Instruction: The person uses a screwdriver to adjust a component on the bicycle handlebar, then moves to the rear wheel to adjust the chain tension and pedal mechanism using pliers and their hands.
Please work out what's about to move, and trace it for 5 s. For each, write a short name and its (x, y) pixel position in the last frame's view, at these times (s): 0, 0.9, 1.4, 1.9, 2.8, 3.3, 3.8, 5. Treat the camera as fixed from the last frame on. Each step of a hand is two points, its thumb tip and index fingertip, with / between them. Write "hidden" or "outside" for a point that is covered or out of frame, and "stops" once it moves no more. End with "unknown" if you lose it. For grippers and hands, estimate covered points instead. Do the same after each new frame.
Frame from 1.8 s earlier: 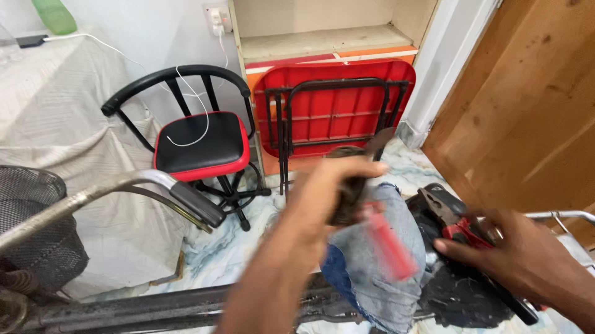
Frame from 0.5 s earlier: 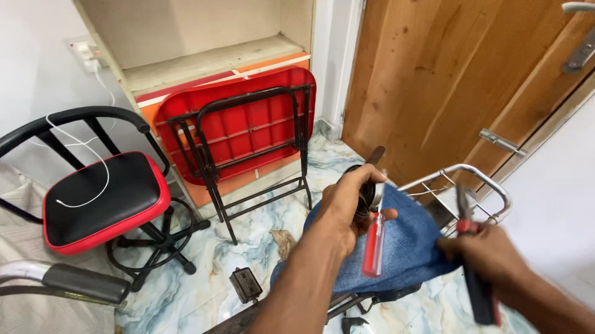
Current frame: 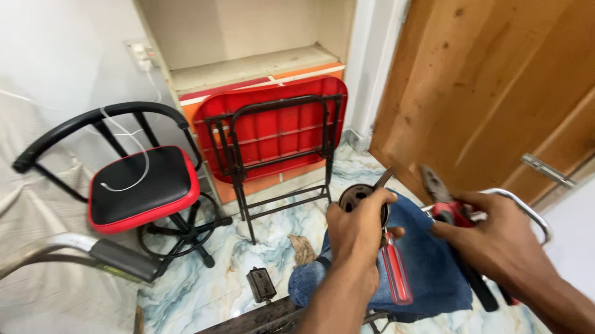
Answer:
metal bicycle bell: (363, 204) (353, 180) (280, 196) (55, 250) outside (45, 150) (47, 160) (51, 196)
red-handled screwdriver: (394, 263) (417, 241) (421, 306) hidden hidden hidden hidden hidden
red and black pliers: (453, 225) (424, 212) (447, 300) hidden hidden hidden hidden hidden
left hand: (390, 189)/(372, 198) (391, 175)/(347, 181) (290, 221)/(284, 184) (57, 320)/outside outside (45, 175)/(52, 167) (41, 178)/(43, 165) (11, 177)/(29, 159)
right hand: (436, 225)/(454, 200) (399, 254)/(410, 216) (338, 168)/(315, 170) (64, 228)/(96, 208) outside (44, 164)/(16, 135) (49, 172)/(19, 153) (45, 228)/(20, 174)

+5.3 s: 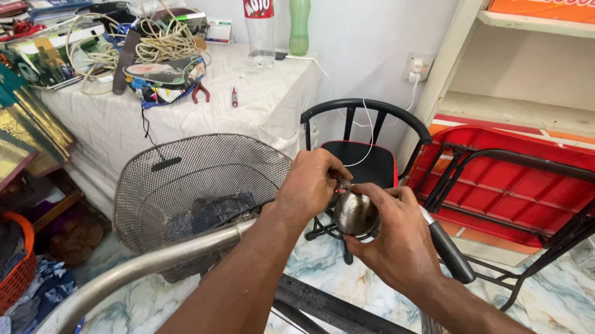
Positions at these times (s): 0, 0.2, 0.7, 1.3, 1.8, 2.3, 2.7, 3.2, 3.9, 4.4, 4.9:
metal bicycle bell: (355, 212) (356, 218) (357, 196) (346, 178) (342, 176) stops
left hand: (330, 182)/(346, 175) (332, 188)/(348, 179) (334, 201)/(341, 197) (359, 186)/(345, 186) (349, 175)/(342, 165) (340, 169)/(337, 165) (341, 169)/(334, 167) (342, 170)/(330, 168) (338, 167)/(326, 167) (338, 167)/(329, 166) (340, 168)/(331, 165)
right hand: (344, 241)/(352, 186) (344, 250)/(354, 193) (365, 218)/(355, 190) (350, 171)/(348, 172) (376, 231)/(364, 239) (355, 208)/(349, 209) (356, 209)/(348, 210) (335, 213)/(344, 215) (341, 210)/(354, 203) (353, 215)/(344, 212) (353, 203)/(349, 206)

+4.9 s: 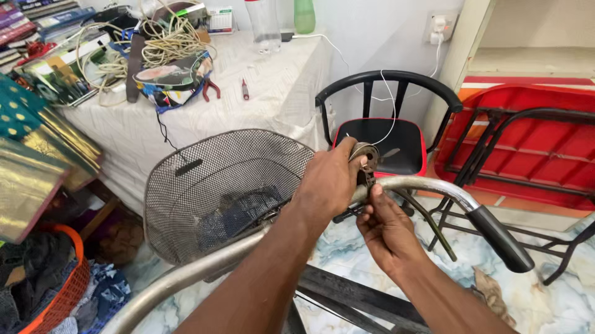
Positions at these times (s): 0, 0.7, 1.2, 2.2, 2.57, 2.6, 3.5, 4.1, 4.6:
left hand: (364, 154)/(354, 151) (372, 191)/(356, 146) (364, 190)/(348, 153) (363, 189)/(352, 149) (363, 186)/(348, 153) (362, 185)/(347, 153) (370, 181)/(347, 153) (368, 189)/(346, 152) (365, 187)/(339, 154)
right hand: (379, 189)/(375, 193) (376, 179)/(374, 191) (373, 180)/(377, 190) (373, 183)/(378, 185) (373, 189)/(372, 181) (372, 191)/(372, 180) (374, 187)/(371, 182) (369, 187)/(369, 185) (368, 196)/(370, 188)

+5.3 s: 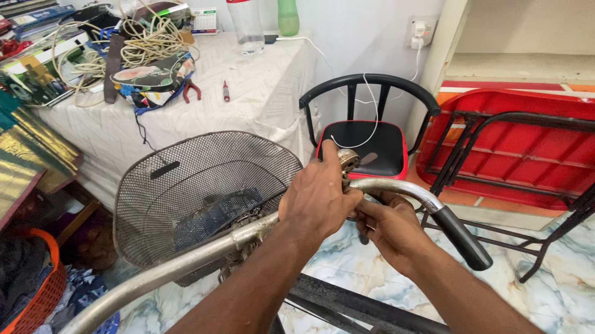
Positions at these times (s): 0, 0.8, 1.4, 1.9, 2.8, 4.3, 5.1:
metal bicycle bell: (347, 161) (357, 160) (317, 163) (304, 148) (328, 142) (432, 129) (394, 150)
red-handled screwdriver: hidden hidden outside outside outside outside (501, 195)
left hand: (357, 195)/(331, 164) (360, 197)/(338, 153) (312, 191)/(297, 155) (310, 170)/(303, 161) (328, 165)/(318, 160) outside (469, 166)/(440, 151)
right hand: (359, 199)/(358, 194) (588, 307)/(594, 300) outside outside outside outside (512, 203)/(497, 203)

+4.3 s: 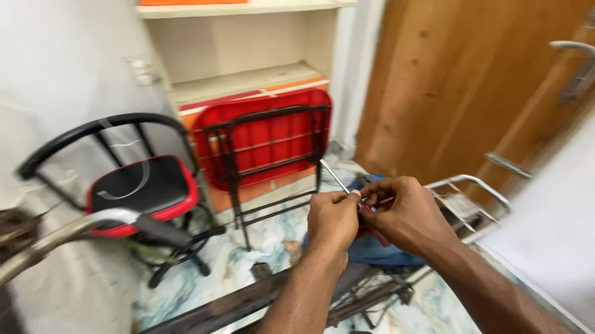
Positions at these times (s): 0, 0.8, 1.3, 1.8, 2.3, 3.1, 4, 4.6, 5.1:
metal bicycle bell: (15, 232) outside outside outside outside outside outside outside outside
red-handled screwdriver: (359, 203) (112, 254) (108, 292) (87, 298) (84, 306) (55, 325) (75, 280) (60, 299) (64, 327)
left hand: (356, 191)/(363, 206) (55, 254)/(27, 253) outside (9, 319)/outside (8, 318)/outside (13, 322)/outside outside (9, 332)/outside (22, 331)/outside
right hand: (358, 213)/(361, 208) (115, 259)/(121, 259) (106, 286)/(113, 296) (86, 301)/(87, 299) (80, 305)/(87, 314) (45, 331)/(69, 333) (70, 278)/(93, 287) (54, 301)/(81, 295) (53, 326)/(74, 330)

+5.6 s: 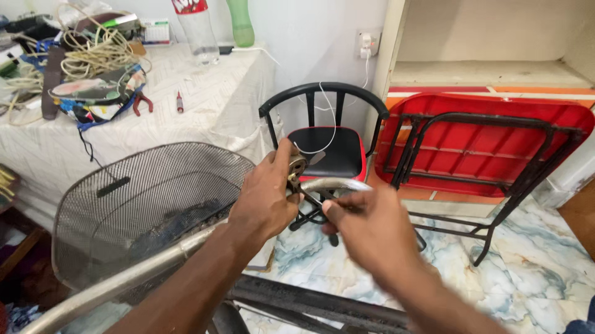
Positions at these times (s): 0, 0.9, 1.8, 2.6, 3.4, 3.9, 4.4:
metal bicycle bell: (296, 165) (294, 172) (301, 175) (307, 175) (311, 179) stops
red-handled screwdriver: (324, 209) (337, 206) (344, 191) (333, 171) (335, 174) (347, 171) (349, 184)
left hand: (299, 200)/(291, 150) (291, 205)/(288, 164) (294, 205)/(299, 167) (296, 204)/(306, 170) (304, 209)/(308, 168) (304, 214)/(304, 162) (302, 216)/(307, 167)
right hand: (322, 202)/(329, 211) (334, 201)/(339, 211) (346, 184)/(353, 191) (337, 180)/(337, 165) (335, 182)/(351, 169) (369, 173)/(350, 164) (350, 205)/(361, 171)

